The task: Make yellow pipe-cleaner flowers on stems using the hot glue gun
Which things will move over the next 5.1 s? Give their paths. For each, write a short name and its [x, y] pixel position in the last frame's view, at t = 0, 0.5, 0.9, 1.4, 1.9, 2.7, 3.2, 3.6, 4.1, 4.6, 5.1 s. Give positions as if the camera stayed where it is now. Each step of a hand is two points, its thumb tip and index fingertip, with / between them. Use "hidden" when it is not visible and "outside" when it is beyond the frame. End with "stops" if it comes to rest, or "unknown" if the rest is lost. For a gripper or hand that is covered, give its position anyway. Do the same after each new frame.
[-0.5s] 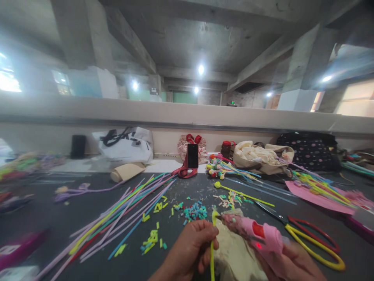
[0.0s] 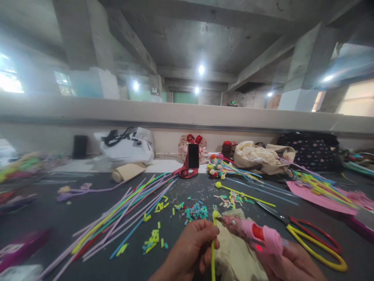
yellow pipe-cleaner flower on stem: [213, 254] [188, 244] [163, 251] [171, 262] [178, 248] [219, 245] [224, 250] [221, 253] [221, 255] [218, 256] [219, 259]
pink hot glue gun: hidden hidden [236, 264] [245, 273] stops
short yellow pipe-cleaner piece: hidden hidden hidden hidden hidden [228, 218] [226, 219] [228, 229] [228, 230] [227, 228] [229, 233]
left hand: [219, 227]/[216, 242] [201, 209]/[198, 218] [182, 204]/[179, 209] [188, 214]/[185, 226] [192, 214]/[188, 228] [222, 216]/[221, 230] [227, 219]/[225, 234] [229, 226]/[226, 243] [228, 229]/[228, 243] [226, 228]/[225, 242] [229, 235]/[226, 249]

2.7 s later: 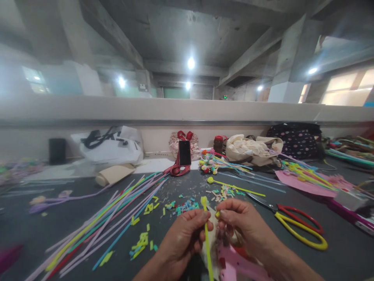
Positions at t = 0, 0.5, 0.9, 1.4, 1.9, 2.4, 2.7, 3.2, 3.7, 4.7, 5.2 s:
yellow pipe-cleaner flower on stem: [207, 244] [212, 247] [210, 251] [210, 253] [207, 254] [208, 257] [206, 265] [201, 273] [200, 277] [211, 260] [222, 253]
short yellow pipe-cleaner piece: [217, 214] [215, 216] [216, 226] [217, 227] [216, 224] [218, 230] [229, 228] [227, 241] [226, 246] [227, 228] [233, 235]
left hand: [211, 213]/[210, 227] [215, 216]/[214, 231] [217, 223]/[215, 240] [216, 226]/[217, 240] [215, 224]/[214, 239] [218, 231]/[215, 246] [220, 244]/[220, 261] [218, 256]/[225, 269] [217, 258]/[225, 272] [230, 236]/[226, 250] [234, 242]/[225, 261]
right hand: [219, 215]/[218, 211] [214, 217]/[215, 219] [218, 227]/[218, 230] [221, 227]/[218, 233] [221, 220]/[218, 221] [225, 229]/[225, 236] [234, 226]/[235, 232] [233, 238]/[231, 244] [233, 243]/[234, 254] [227, 252]/[218, 222] [228, 250]/[221, 236]

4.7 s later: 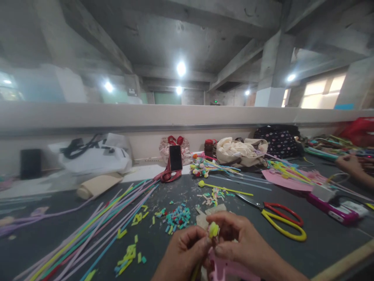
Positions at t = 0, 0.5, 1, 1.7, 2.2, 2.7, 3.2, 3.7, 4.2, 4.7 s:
yellow pipe-cleaner flower on stem: [199, 264] [209, 254] [209, 254] [208, 260] [208, 260] [202, 260] [203, 263] [203, 267] [202, 269] [198, 263]
short yellow pipe-cleaner piece: [215, 229] [219, 236] [219, 235] [218, 236] [216, 239] [215, 230] [217, 235] [217, 239] [218, 242] [211, 227]
left hand: [216, 237]/[213, 251] [220, 243]/[212, 263] [220, 241]/[213, 259] [212, 243]/[213, 264] [214, 245]/[214, 266] [212, 240]/[213, 258] [212, 241]/[213, 267] [212, 249]/[211, 275] [212, 254]/[210, 280] [211, 241]/[210, 261]
right hand: [215, 254]/[206, 224] [215, 251]/[209, 238] [216, 255]/[208, 234] [220, 229]/[209, 233] [217, 232]/[210, 237] [223, 213]/[210, 223] [217, 249]/[210, 237] [219, 251]/[210, 233] [220, 254]/[211, 240] [221, 244]/[211, 219]

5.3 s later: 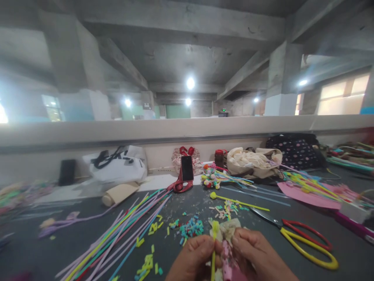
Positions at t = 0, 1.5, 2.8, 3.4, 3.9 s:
yellow pipe-cleaner flower on stem: [213, 258] [217, 261] [208, 267] outside outside
pink hot glue gun: [233, 268] [233, 268] [233, 268] [237, 278] [261, 220]
short yellow pipe-cleaner piece: [216, 227] [213, 226] [202, 219] hidden hidden
left hand: [215, 240]/[222, 255] [216, 240]/[216, 248] [208, 231]/[207, 241] [219, 256]/[216, 260] [216, 256]/[216, 261]
right hand: [228, 238]/[239, 261] [217, 262]/[214, 265] [235, 237]/[239, 249] outside [264, 223]/[258, 223]

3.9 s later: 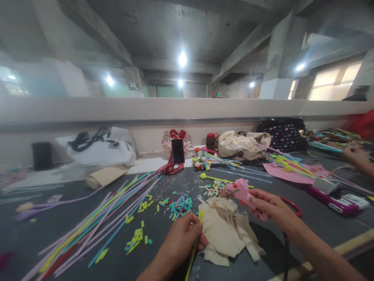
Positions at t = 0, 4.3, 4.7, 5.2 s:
yellow pipe-cleaner flower on stem: [194, 250] [116, 258] [101, 264] [98, 258]
pink hot glue gun: [245, 195] [209, 252] [213, 242] [213, 242]
left hand: [202, 227]/[201, 231] [136, 195]/[138, 198] [120, 193]/[125, 197] [114, 193]/[121, 197]
right hand: [248, 198]/[243, 198] [184, 244]/[178, 250] [150, 235]/[152, 239] [150, 229]/[148, 235]

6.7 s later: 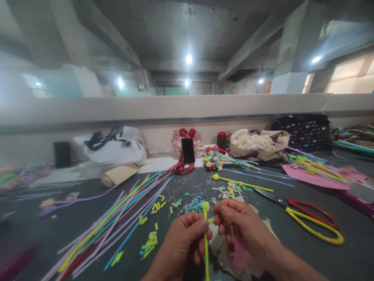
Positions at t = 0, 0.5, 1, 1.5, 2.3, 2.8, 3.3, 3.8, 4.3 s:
left hand: [210, 218]/[210, 234] [213, 220]/[211, 233] [210, 219]/[210, 232] [211, 222]/[211, 237] [212, 221]/[209, 232] [209, 218]/[211, 235] [215, 223]/[213, 238] [215, 225]/[213, 242] [211, 223]/[212, 244]
right hand: [218, 209]/[215, 215] [211, 222]/[213, 225] [215, 215]/[216, 223] [213, 222]/[214, 230] [211, 224]/[216, 225] [221, 228]/[221, 225] [215, 231]/[214, 237] stops

